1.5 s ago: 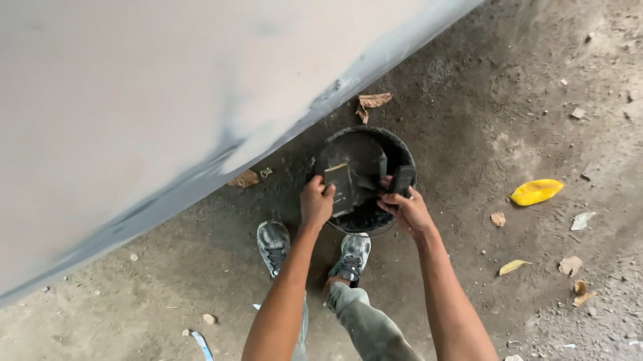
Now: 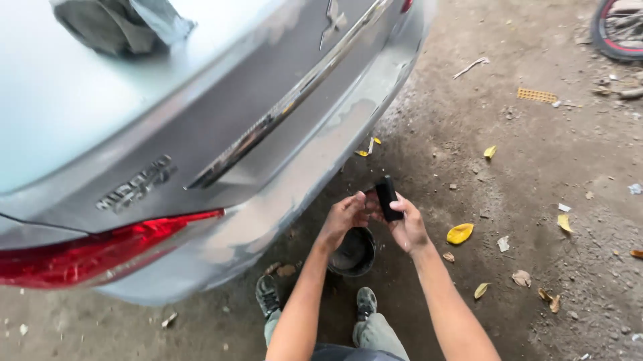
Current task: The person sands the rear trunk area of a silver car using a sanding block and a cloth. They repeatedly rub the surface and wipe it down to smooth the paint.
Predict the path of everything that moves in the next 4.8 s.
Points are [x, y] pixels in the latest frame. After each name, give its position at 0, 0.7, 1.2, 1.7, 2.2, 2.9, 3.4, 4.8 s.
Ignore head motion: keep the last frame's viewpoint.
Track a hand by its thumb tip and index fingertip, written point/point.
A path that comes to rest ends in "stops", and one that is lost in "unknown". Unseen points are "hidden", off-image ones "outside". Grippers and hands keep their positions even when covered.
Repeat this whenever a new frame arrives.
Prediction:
black sanding block: [388, 199] [349, 253] [364, 263] [456, 175] [538, 48] outside outside outside
dark wet sandpaper sheet: [369, 204] [359, 217] [361, 228] [433, 175] [491, 84] outside outside outside
crumpled beige cloth: [106, 24] [106, 24] [106, 24] [106, 24] [106, 24] [106, 24] outside outside
gray-green sandpaper piece: [164, 20] [164, 20] [164, 20] [164, 20] [164, 20] [164, 20] outside outside
left hand: [362, 198]/[368, 198] [360, 211]/[354, 200] [348, 228]/[363, 208] [417, 169]/[440, 152] [482, 73]/[484, 46] outside outside outside
right hand: [395, 203]/[377, 190] [387, 219]/[357, 215] [399, 233]/[372, 222] [464, 181]/[422, 166] [520, 79]/[491, 75] outside outside outside

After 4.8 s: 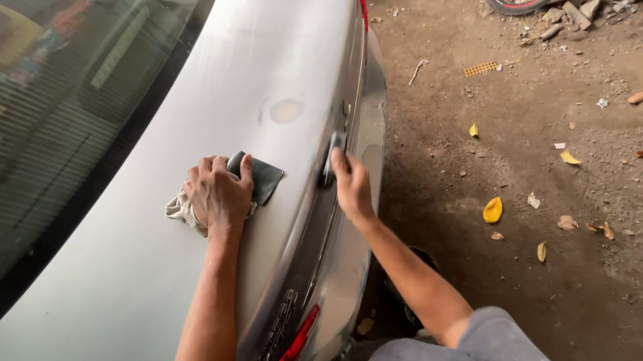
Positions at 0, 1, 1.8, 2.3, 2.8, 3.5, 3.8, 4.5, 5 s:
black sanding block: [333, 160] [307, 186] [322, 186] [342, 153] [325, 183] [334, 178] [336, 155] [316, 197] [331, 164]
dark wet sandpaper sheet: [333, 157] [308, 183] [322, 183] [342, 150] [326, 180] [334, 175] [335, 152] [316, 194] [330, 161]
crumpled beige cloth: [196, 206] [222, 196] [229, 186] [226, 166] [222, 160] [227, 167] [230, 181] [221, 188] [222, 190]
gray-green sandpaper piece: [259, 178] [270, 170] [276, 164] [277, 154] [277, 149] [282, 156] [285, 159] [277, 162] [277, 163]
left hand: [248, 162]/[227, 167] [249, 155]/[238, 140] [256, 146]/[255, 134] [271, 130]/[272, 117] [275, 124]/[276, 111] [274, 131]/[274, 118] [265, 145]/[263, 132] [253, 147]/[251, 136] [254, 152]/[253, 141]
right hand: [340, 141]/[336, 162] [305, 189]/[312, 174] [325, 184]/[324, 194] [349, 147]/[336, 165] [334, 181]/[326, 184] [341, 173]/[337, 176] [339, 149]/[339, 172] [321, 195]/[317, 193] [324, 162]/[333, 153]

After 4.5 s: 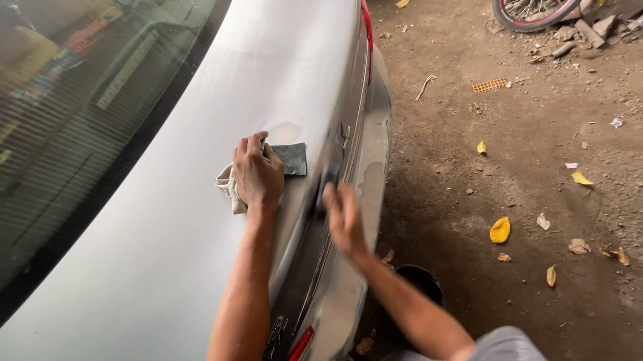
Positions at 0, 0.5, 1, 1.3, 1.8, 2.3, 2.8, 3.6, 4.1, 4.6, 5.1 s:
black sanding block: [325, 195] [339, 164] [333, 174] [334, 168] [325, 200] [333, 187] [331, 193] [338, 179] [346, 161] [337, 186] [330, 197]
dark wet sandpaper sheet: [325, 192] [338, 161] [333, 171] [334, 165] [325, 197] [333, 184] [331, 191] [338, 177] [346, 158] [337, 184] [330, 195]
right hand: [330, 192]/[326, 191] [333, 162]/[341, 154] [332, 170]/[338, 168] [335, 166]/[341, 163] [324, 190]/[334, 178] [329, 200]/[335, 178] [331, 197]/[337, 175] [337, 182]/[341, 161] [343, 177]/[346, 160] [334, 201]/[338, 180] [335, 200]/[336, 177]

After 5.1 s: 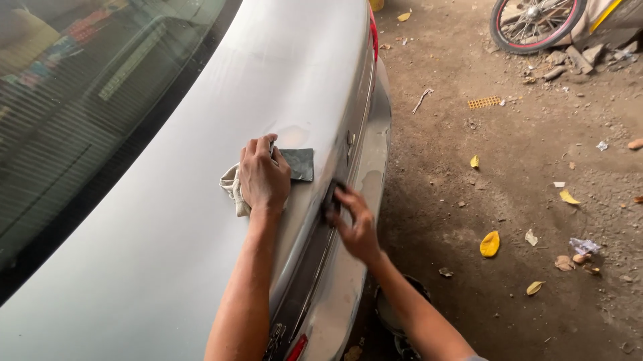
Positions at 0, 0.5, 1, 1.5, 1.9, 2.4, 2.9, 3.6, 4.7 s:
black sanding block: [332, 203] [348, 165] [333, 208] [347, 181] [341, 203] [345, 195] [356, 169] [340, 199] [356, 168]
dark wet sandpaper sheet: [332, 201] [348, 162] [333, 205] [347, 178] [341, 200] [345, 192] [356, 166] [340, 196] [356, 165]
crumpled beige cloth: [236, 187] [240, 185] [240, 184] [244, 179] [248, 176] stops
gray-green sandpaper piece: [296, 164] [300, 165] [300, 163] [306, 161] [311, 161] [310, 163] [308, 164] [307, 160] [310, 159]
left hand: [275, 150]/[273, 139] [279, 149]/[278, 138] [280, 148]/[279, 137] [284, 147]/[283, 134] [290, 142]/[289, 130] stops
right hand: [336, 205]/[336, 182] [345, 179]/[350, 162] [332, 214]/[338, 191] [342, 185]/[351, 167] [337, 208]/[346, 186] [348, 198]/[354, 178] [351, 182]/[361, 164] [347, 201]/[346, 181] [349, 182]/[359, 162]

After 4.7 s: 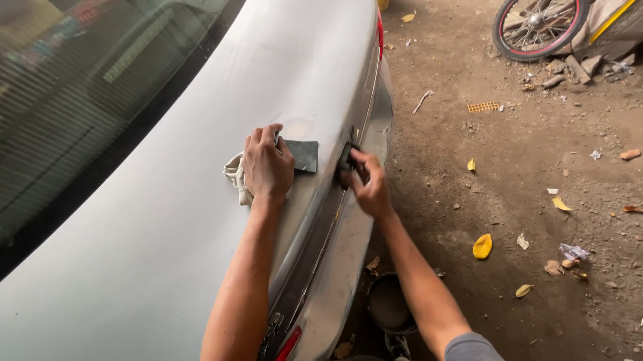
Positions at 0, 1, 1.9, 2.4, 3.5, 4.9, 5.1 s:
black sanding block: [347, 164] [340, 199] [338, 206] [366, 190] [437, 237] [248, 232] [231, 236]
dark wet sandpaper sheet: [347, 161] [340, 196] [338, 204] [366, 188] [431, 234] [243, 235] [228, 239]
crumpled beige cloth: [240, 174] [252, 167] [255, 163] [258, 170] [116, 357] stops
gray-green sandpaper piece: [301, 155] [315, 154] [321, 152] [324, 152] [151, 308] stops
left hand: [280, 140]/[279, 130] [294, 135]/[294, 124] [298, 130]/[299, 118] [313, 135]/[292, 117] [280, 284]/[240, 348] [223, 287]/[208, 327] [241, 261]/[222, 284]
right hand: [341, 178]/[349, 159] [343, 200]/[348, 182] [338, 209]/[348, 188] [367, 188]/[379, 169] [440, 234]/[420, 222] [244, 232]/[227, 240] [213, 232]/[214, 246]

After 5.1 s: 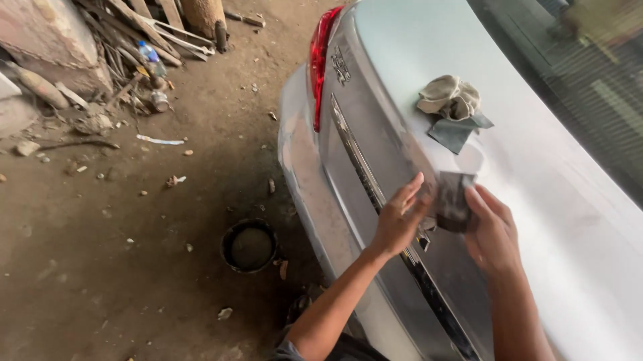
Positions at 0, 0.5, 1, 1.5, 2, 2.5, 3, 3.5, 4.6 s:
black sanding block: [454, 203] [353, 145] [386, 171] [370, 142] [375, 143] [391, 176] [379, 156] [364, 136] [380, 169]
dark wet sandpaper sheet: [454, 199] [360, 137] [389, 169] [372, 142] [376, 143] [392, 173] [381, 154] [365, 134] [382, 168]
left hand: [427, 195]/[417, 171] [367, 150]/[360, 145] [401, 185]/[390, 173] [379, 139]/[363, 142] [377, 133]/[365, 140] [390, 151]/[374, 151] [383, 148]/[368, 146] [369, 128]/[356, 131] [382, 150]/[366, 146]
right hand: [472, 190]/[456, 184] [445, 138]/[445, 115] [439, 141]/[439, 129] [436, 143]/[435, 131] [436, 142]/[438, 132] [434, 139]/[435, 128] [432, 142]/[433, 130] [430, 145]/[432, 134] [426, 139]/[428, 129]

